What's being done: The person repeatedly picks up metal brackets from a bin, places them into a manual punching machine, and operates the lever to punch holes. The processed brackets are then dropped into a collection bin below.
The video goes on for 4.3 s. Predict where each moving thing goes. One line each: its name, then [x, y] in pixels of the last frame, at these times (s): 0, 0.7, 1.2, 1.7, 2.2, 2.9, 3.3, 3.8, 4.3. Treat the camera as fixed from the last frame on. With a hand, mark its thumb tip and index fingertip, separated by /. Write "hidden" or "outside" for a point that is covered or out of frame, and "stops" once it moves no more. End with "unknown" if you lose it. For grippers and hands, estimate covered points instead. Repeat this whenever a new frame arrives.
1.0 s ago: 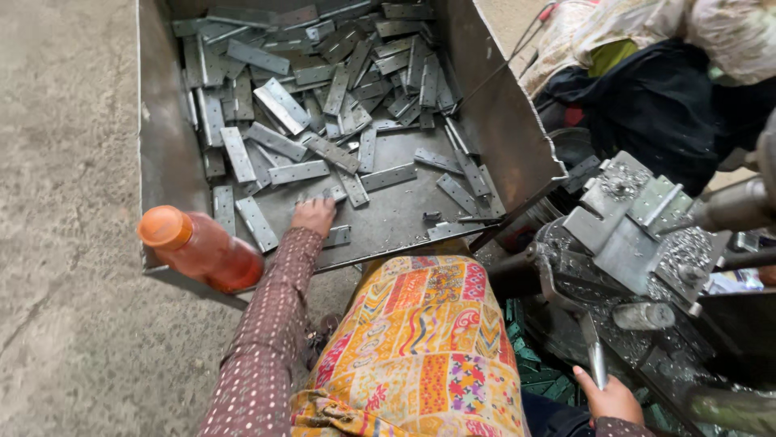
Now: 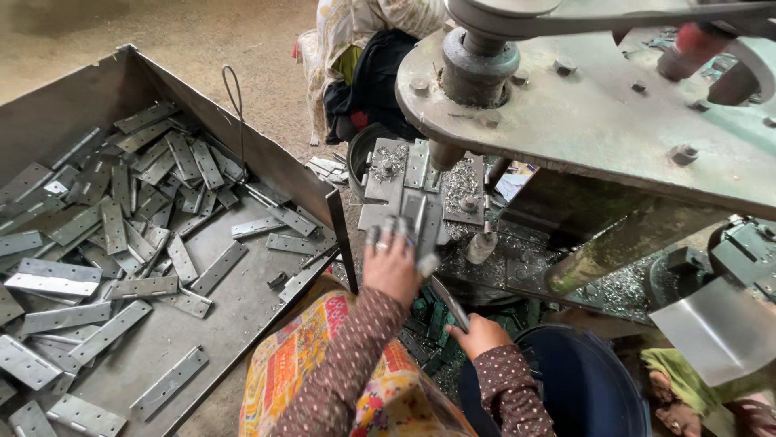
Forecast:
metal lever handle: [450, 303] [443, 320] [440, 320] [445, 320] [450, 310] [447, 321] [454, 313] [449, 310] [440, 320]
steel hinge bracket: [420, 228] [419, 207] [418, 197] [422, 176] [421, 181] [420, 169] [428, 255] [408, 207] [416, 209]
left hand: [433, 256]/[404, 233] [417, 241]/[411, 232] [416, 232]/[410, 225] [419, 217]/[415, 212] [416, 256]/[413, 233] [418, 198]/[414, 200] [415, 279]/[415, 268] [418, 234]/[421, 206] [412, 236]/[407, 231]
right hand: [447, 327]/[469, 332] [442, 339]/[455, 338] [435, 339]/[450, 333] [442, 340]/[455, 347] [449, 334]/[470, 341] [443, 339]/[458, 342] [445, 331]/[467, 336] [446, 331]/[464, 335] [438, 340]/[450, 346]

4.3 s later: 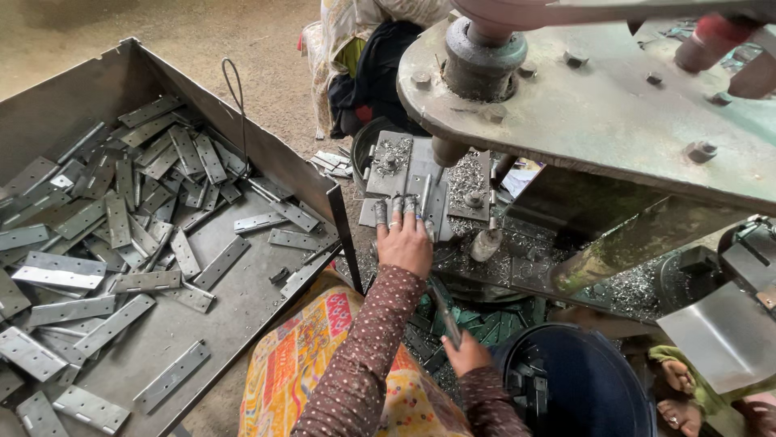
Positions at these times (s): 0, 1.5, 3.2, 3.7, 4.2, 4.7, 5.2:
metal lever handle: [447, 316] [449, 315] [473, 298] [465, 290] [465, 298] [464, 306] [462, 313]
steel hinge bracket: [424, 204] [432, 174] [439, 155] stops
steel hinge bracket: [114, 324] [114, 324] [122, 340] [121, 318] [276, 231] [417, 205] [422, 213]
left hand: [420, 231]/[416, 225] [426, 223]/[422, 219] [161, 337]/[162, 328] [139, 326]/[131, 321] [335, 224]/[325, 211] [433, 224]/[428, 220] [433, 225]/[427, 220]
right hand: [445, 336]/[457, 342] [445, 333]/[459, 331] [451, 312]/[469, 320] [460, 315]/[478, 328] [460, 320]/[481, 327] [460, 332]/[480, 339] [457, 332]/[473, 333]

